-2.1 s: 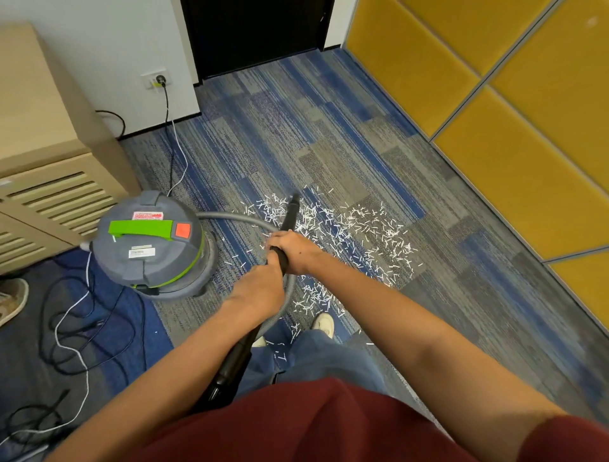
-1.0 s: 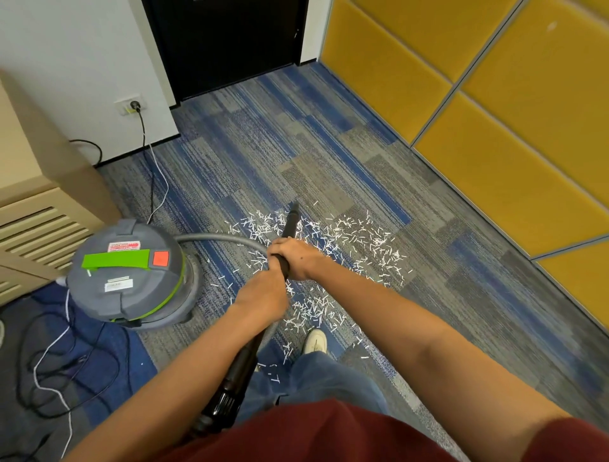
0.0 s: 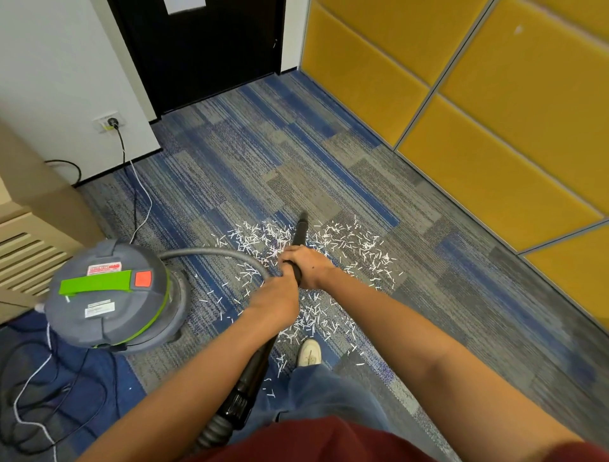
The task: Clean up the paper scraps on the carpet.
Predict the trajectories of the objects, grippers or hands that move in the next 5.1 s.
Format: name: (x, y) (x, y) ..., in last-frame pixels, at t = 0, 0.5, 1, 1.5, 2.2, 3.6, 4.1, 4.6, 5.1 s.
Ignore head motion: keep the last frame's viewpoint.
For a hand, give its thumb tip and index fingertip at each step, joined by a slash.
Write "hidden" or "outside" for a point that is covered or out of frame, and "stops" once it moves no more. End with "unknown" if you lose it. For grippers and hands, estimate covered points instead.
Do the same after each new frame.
black vacuum wand with grey hose: (289, 281) (298, 276) (337, 286) (356, 279) (368, 262) (373, 287) (388, 304) (375, 301) (354, 303)
left hand: (287, 297)/(287, 268) (295, 290)/(298, 264) (331, 298)/(335, 273) (356, 290)/(356, 266) (383, 287)/(373, 250) (365, 313)/(375, 283) (378, 328)/(390, 301) (367, 333)/(377, 298) (342, 335)/(356, 301)
right hand: (293, 281)/(282, 274) (298, 274)/(292, 261) (334, 284)/(327, 272) (353, 277)/(345, 265) (367, 262)/(357, 251) (372, 285)/(369, 277) (390, 303)/(388, 296) (375, 299)/(372, 290) (356, 300)/(354, 292)

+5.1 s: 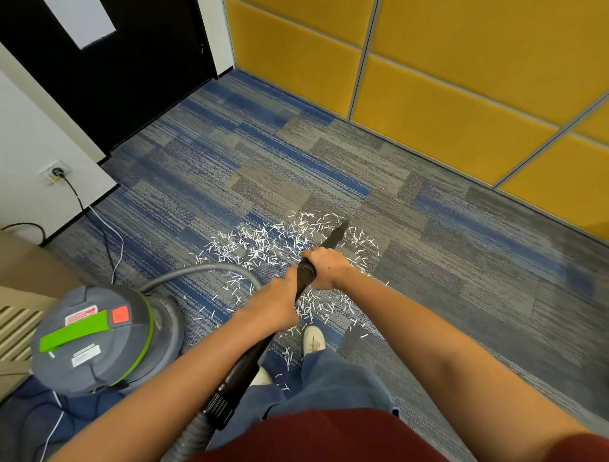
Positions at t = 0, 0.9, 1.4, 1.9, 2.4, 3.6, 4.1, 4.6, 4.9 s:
black vacuum wand with grey hose: (302, 279) (312, 300) (290, 296) (305, 314) (280, 302) (290, 272) (271, 272) (290, 271) (298, 266)
left hand: (288, 313)/(298, 276) (294, 333)/(306, 293) (269, 330)/(283, 290) (282, 350)/(295, 311) (259, 339)/(271, 302) (277, 304)/(281, 270) (259, 312)/(263, 274) (277, 306)/(281, 270) (285, 297)/(289, 264)
right hand: (309, 276)/(305, 269) (325, 296)/(322, 289) (302, 290)/(298, 284) (317, 310)/(317, 303) (294, 298)/(290, 290) (302, 267)/(295, 261) (278, 270)/(273, 264) (298, 267)/(294, 259) (305, 264)/(300, 257)

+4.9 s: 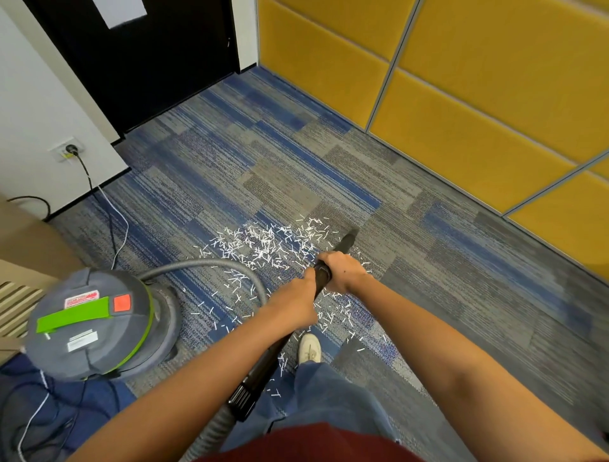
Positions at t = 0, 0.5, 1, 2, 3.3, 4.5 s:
black vacuum wand with grey hose: (318, 280) (283, 277) (261, 291) (271, 300) (262, 315) (247, 325)
left hand: (305, 312)/(311, 278) (274, 313)/(277, 277) (249, 328)/(252, 293) (254, 343)/(263, 303) (240, 360)/(252, 317) (222, 376)/(234, 330)
right hand: (322, 278)/(318, 270) (289, 274)/(284, 267) (268, 284)/(265, 280) (282, 296)/(276, 288) (272, 305)/(269, 299) (259, 313)/(258, 307)

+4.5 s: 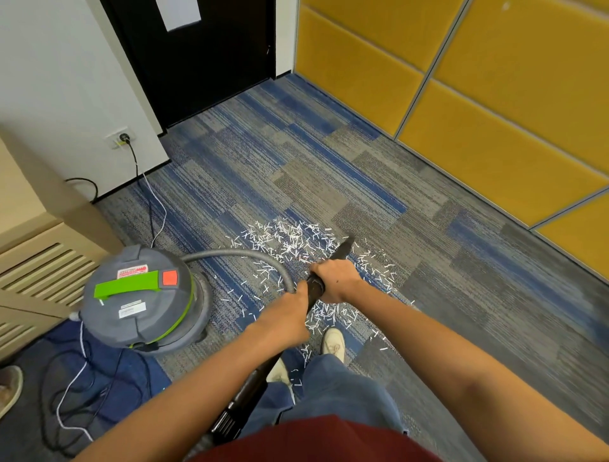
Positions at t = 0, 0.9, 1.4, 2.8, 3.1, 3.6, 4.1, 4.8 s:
black vacuum wand with grey hose: (311, 291) (287, 292) (310, 297) (359, 301) (357, 312) (342, 316) (374, 340) (395, 376)
left hand: (298, 327)/(305, 290) (275, 328)/(277, 290) (295, 334)/(302, 297) (346, 330)/(356, 298) (341, 344)/(352, 307) (326, 349)/(340, 311) (354, 374)/(368, 343) (379, 418)/(398, 373)
right hand: (317, 284)/(316, 279) (293, 284)/(291, 279) (314, 292)/(315, 284) (360, 296)/(362, 287) (365, 307)/(365, 299) (346, 309)/(348, 300) (375, 334)/(378, 328) (397, 369)/(401, 362)

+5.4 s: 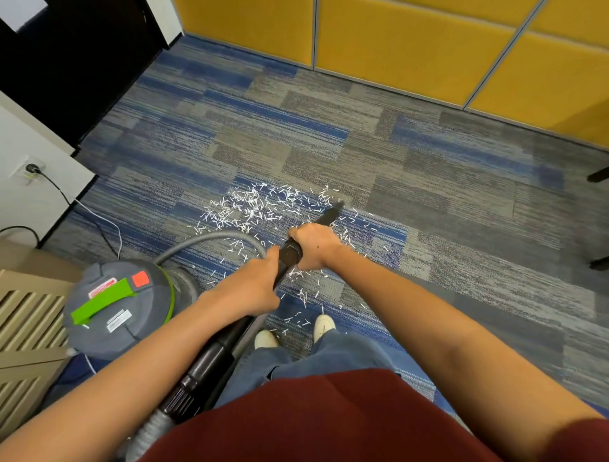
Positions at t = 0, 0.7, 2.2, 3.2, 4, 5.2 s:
black vacuum wand with grey hose: (285, 260) (312, 266) (282, 274) (294, 296) (267, 245) (365, 182)
left hand: (273, 296)/(279, 257) (292, 297)/(305, 262) (255, 313)/(274, 272) (258, 334)/(285, 295) (267, 263)/(266, 232) (339, 218)/(339, 184)
right hand: (293, 255)/(296, 248) (322, 264)/(322, 256) (301, 274)/(295, 248) (304, 294)/(309, 274) (293, 217)/(291, 207) (376, 192)/(369, 183)

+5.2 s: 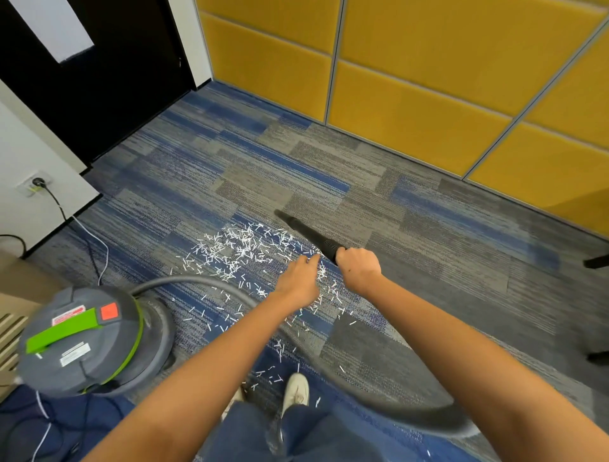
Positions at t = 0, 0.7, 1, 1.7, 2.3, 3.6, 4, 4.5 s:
black vacuum wand with grey hose: (343, 255) (276, 254) (245, 231) (237, 250) (238, 264) (242, 262) (256, 276) (283, 281)
left hand: (311, 289)/(317, 252) (277, 266)/(276, 252) (246, 238)/(244, 232) (237, 256)/(239, 250) (233, 271)/(235, 260) (238, 270)/(241, 257) (252, 281)/(249, 272) (275, 285)/(272, 277)
right hand: (352, 267)/(346, 256) (288, 256)/(280, 248) (254, 232)/(250, 223) (245, 255)/(240, 246) (252, 276)/(230, 258) (251, 271)/(232, 255) (270, 284)/(248, 272) (303, 291)/(283, 278)

